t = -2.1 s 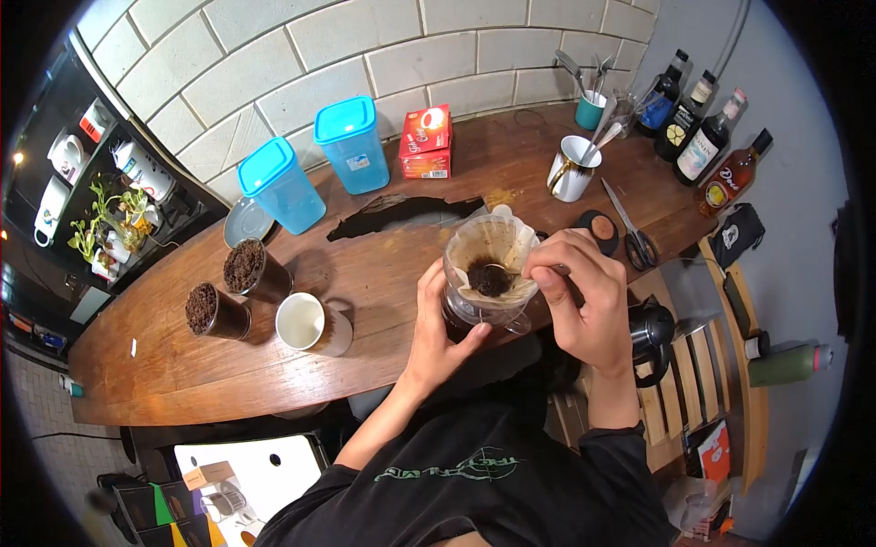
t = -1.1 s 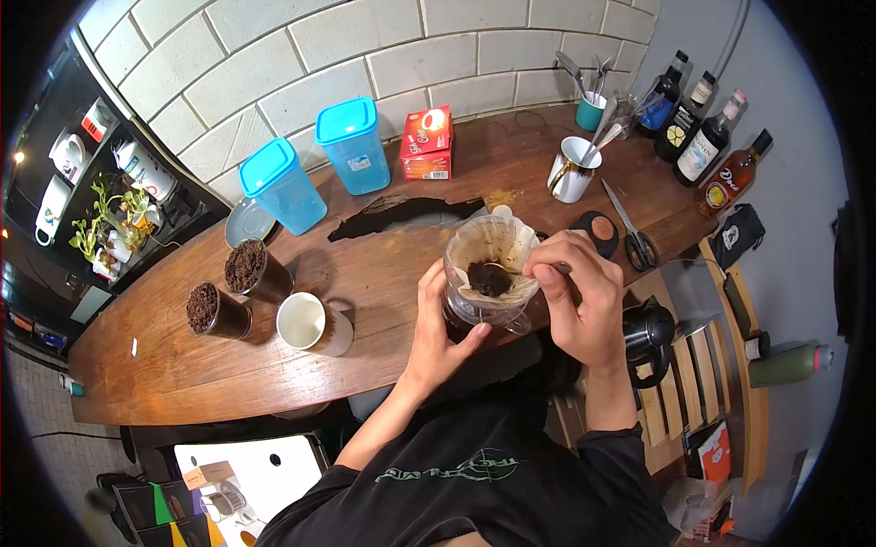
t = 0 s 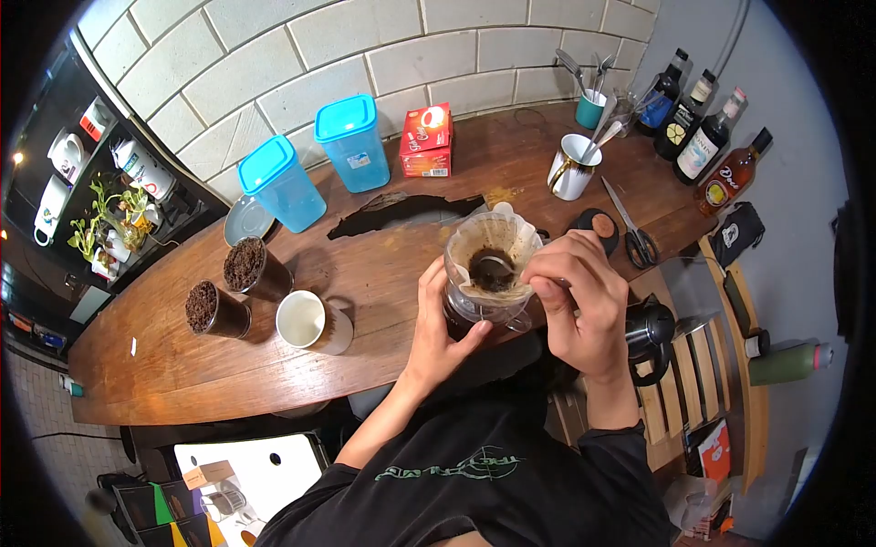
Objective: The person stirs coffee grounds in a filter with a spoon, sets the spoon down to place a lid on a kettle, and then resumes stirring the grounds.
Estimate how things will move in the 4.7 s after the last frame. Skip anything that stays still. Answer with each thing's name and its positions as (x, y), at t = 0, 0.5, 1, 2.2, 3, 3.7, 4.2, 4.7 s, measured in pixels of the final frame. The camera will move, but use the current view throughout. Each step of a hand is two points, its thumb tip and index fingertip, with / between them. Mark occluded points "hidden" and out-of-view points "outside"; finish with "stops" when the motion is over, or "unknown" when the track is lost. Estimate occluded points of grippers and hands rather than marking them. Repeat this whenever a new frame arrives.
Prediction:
metal spoon: (516, 273) (518, 264) (518, 263) (517, 261) (547, 260) (536, 268) (515, 260) (515, 256)
clear coffee dripper with paper filter and grounds: hidden hidden hidden (496, 269) (478, 277) (485, 273) (490, 270) hidden
right hand: (528, 282)/(535, 277) (532, 261)/(538, 259) (534, 259)/(538, 257) (530, 271)/(542, 258) (562, 276)/(566, 257) (560, 281)/(556, 271) (537, 261)/(535, 256) (535, 249)/(535, 249)

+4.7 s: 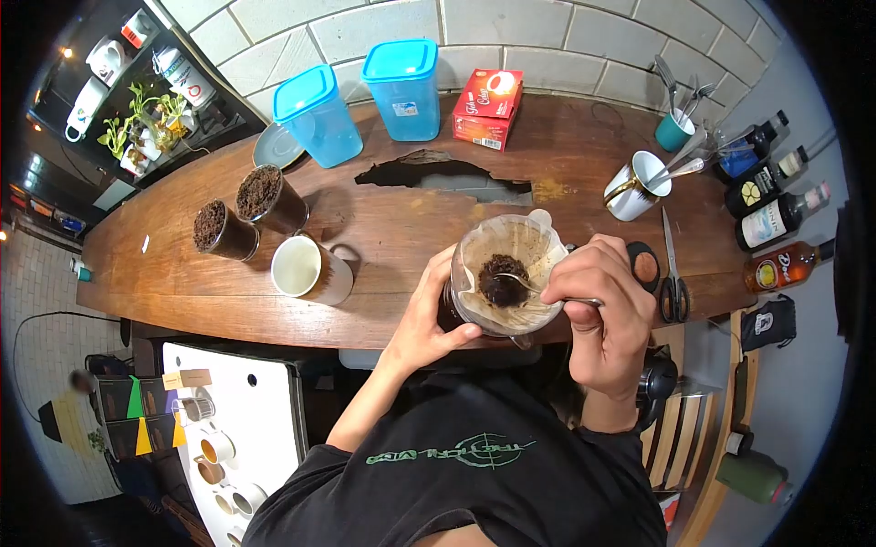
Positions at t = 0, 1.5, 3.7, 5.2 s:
metal spoon: (532, 289) (539, 280) (531, 297) (539, 314)
right hand: (559, 290)/(559, 290) (562, 287)/(562, 286) (555, 301)/(558, 298) (567, 332)/(569, 324)

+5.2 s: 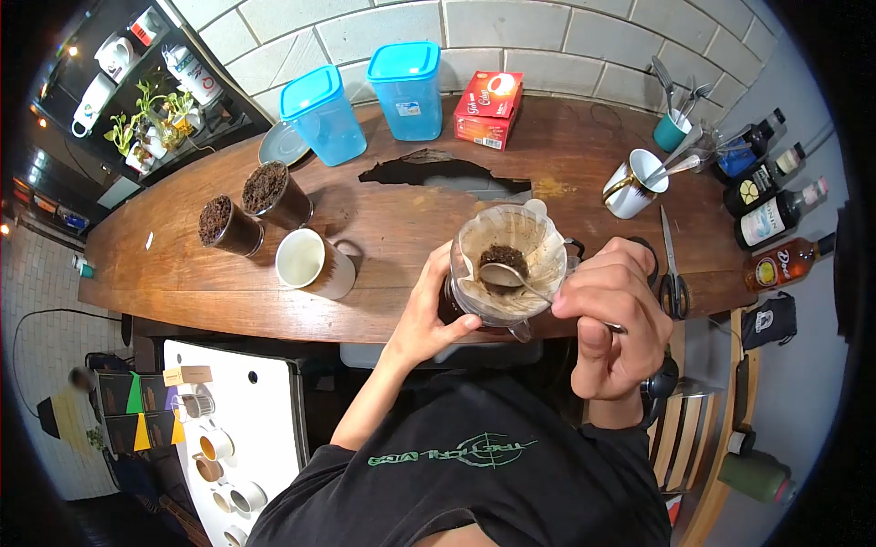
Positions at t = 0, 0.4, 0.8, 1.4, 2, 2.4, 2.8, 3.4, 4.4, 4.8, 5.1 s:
metal spoon: (537, 293) (540, 286) (526, 280) (533, 270) (528, 270) (536, 278) (536, 282) (542, 284) (541, 284) (535, 284) (522, 283)
right hand: (564, 309)/(566, 303) (563, 296)/(563, 292) (546, 282)/(553, 283) (552, 275)/(558, 277) (541, 281)/(551, 279) (545, 286)/(551, 285) (551, 299)/(559, 292) (560, 303)/(566, 297) (558, 309)/(563, 300) (548, 304)/(554, 298) (537, 301)/(542, 291)

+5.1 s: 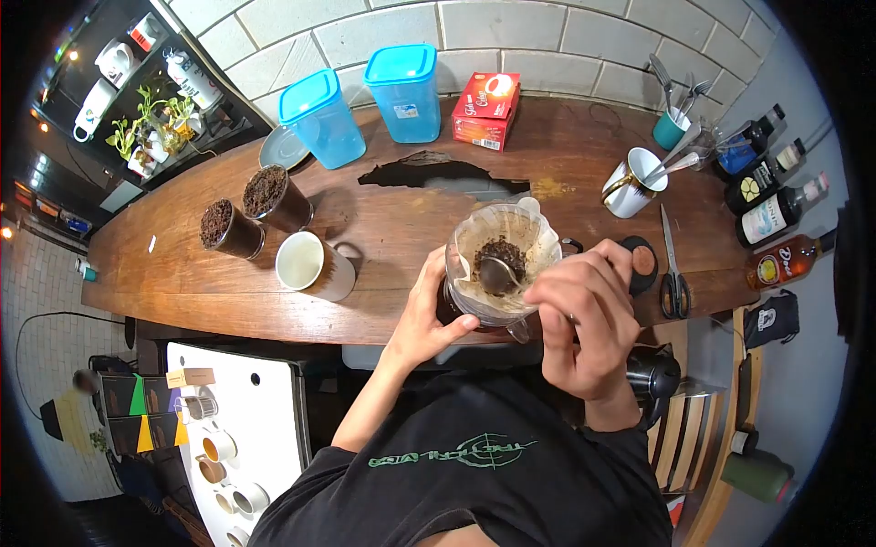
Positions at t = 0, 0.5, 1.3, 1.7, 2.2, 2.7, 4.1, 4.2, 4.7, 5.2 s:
metal spoon: (516, 283) (534, 282) (528, 271) (543, 268) (521, 279) (543, 265) (532, 264) (521, 275) (536, 266) (530, 277)
right hand: (531, 302)/(535, 291) (556, 297)/(561, 289) (547, 284)/(551, 278) (559, 287)/(565, 281) (536, 288)/(546, 280) (571, 266)/(577, 266) (547, 282)/(553, 274) (536, 295)/(542, 287) (549, 294)/(556, 287) (548, 287)/(554, 282)

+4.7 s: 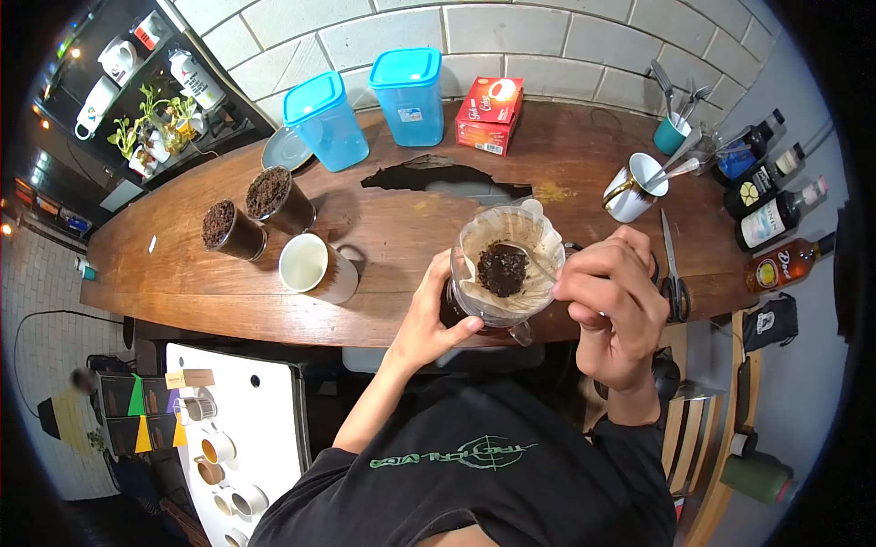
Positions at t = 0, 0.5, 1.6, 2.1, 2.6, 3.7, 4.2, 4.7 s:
metal spoon: (542, 269) (537, 280) (547, 270) (531, 286) (535, 288) (546, 266) (531, 264) (544, 259)
right hand: (554, 297)/(562, 290) (553, 290)/(560, 285) (557, 292)/(566, 284) (543, 299)/(553, 288) (563, 308)/(568, 295) (575, 266)/(579, 264) (552, 266)/(562, 265) (560, 266)/(571, 262)

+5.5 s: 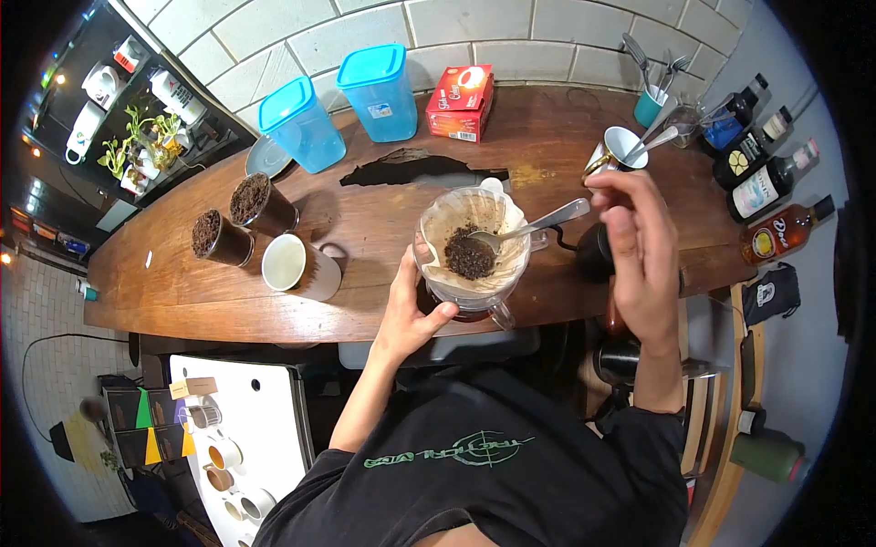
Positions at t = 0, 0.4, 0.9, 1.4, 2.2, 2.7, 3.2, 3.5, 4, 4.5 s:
black kettle lid with wooden knob: (598, 250) (620, 240) (646, 220) (702, 217) (688, 225) (679, 231) (666, 230) (645, 233) (648, 234) (624, 237)
clear coffee dripper with paper filter and grounds: (474, 245) (466, 247) (455, 250) (439, 257) stops
left hand: (462, 307)/(424, 239) (457, 308)/(422, 246) (451, 307)/(419, 254) (446, 314)/(418, 265) (445, 315)/(423, 273) (445, 313)/(422, 268) stops
right hand: (605, 206)/(596, 189) (640, 252)/(641, 238) (657, 233)/(668, 212) (708, 230)/(723, 208) (695, 235)/(708, 213) (695, 236)/(699, 201) (686, 233)/(687, 205) (659, 235)/(663, 209) (661, 236)/(669, 204) (631, 251)/(642, 214)

